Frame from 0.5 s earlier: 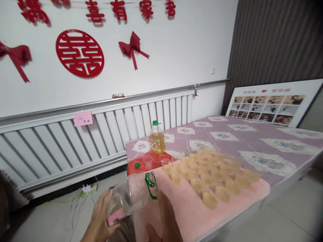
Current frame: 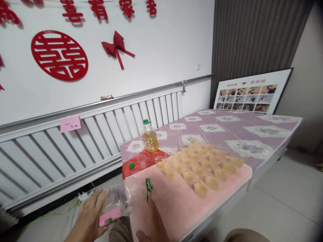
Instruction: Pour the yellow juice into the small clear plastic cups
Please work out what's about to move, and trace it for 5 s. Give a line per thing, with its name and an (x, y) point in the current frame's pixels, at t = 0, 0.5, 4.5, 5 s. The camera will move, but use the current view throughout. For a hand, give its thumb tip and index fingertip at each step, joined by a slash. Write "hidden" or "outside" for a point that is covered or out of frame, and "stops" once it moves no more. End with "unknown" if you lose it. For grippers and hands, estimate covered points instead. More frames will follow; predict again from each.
right hand: (138, 231)/(146, 196) (145, 229)/(150, 195) (164, 199)/(172, 188) (160, 191)/(163, 180)

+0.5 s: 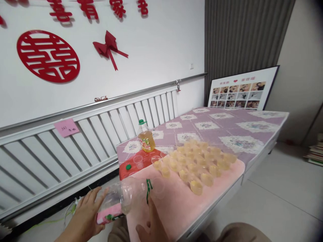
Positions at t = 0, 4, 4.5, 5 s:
large clear bottle with pink label and green handle: (120, 200) hidden hidden (133, 194)
right hand: (142, 230)/(147, 195) (161, 198)/(169, 187) (156, 190)/(160, 179) (162, 186)/(166, 180)

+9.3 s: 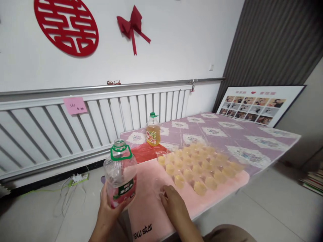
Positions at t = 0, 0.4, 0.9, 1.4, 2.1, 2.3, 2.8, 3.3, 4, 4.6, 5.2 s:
large clear bottle with pink label and green handle: (121, 176) (120, 186) (116, 189) (111, 193) (114, 188) (115, 187) (119, 185) (120, 184) (121, 182) (122, 181) (122, 180)
small clear plastic cup: (158, 193) (154, 188) (156, 187) (156, 186) stops
left hand: (125, 196)/(107, 180) (120, 208)/(103, 190) unknown
right hand: (164, 195)/(160, 194) (160, 191)/(156, 188) (163, 190)/(161, 181) (137, 207)/(142, 181) (135, 219)/(142, 188) (136, 219)/(142, 188) (136, 219)/(143, 190) (135, 216)/(143, 189) stops

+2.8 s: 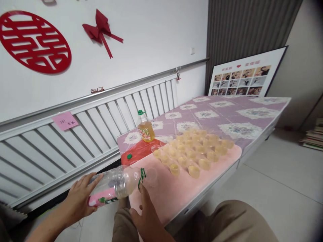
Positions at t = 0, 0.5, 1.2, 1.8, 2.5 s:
left hand: (90, 201)/(101, 175) (92, 197)/(103, 173) (91, 194)/(104, 169) (91, 193)/(105, 167) (92, 192)/(104, 166)

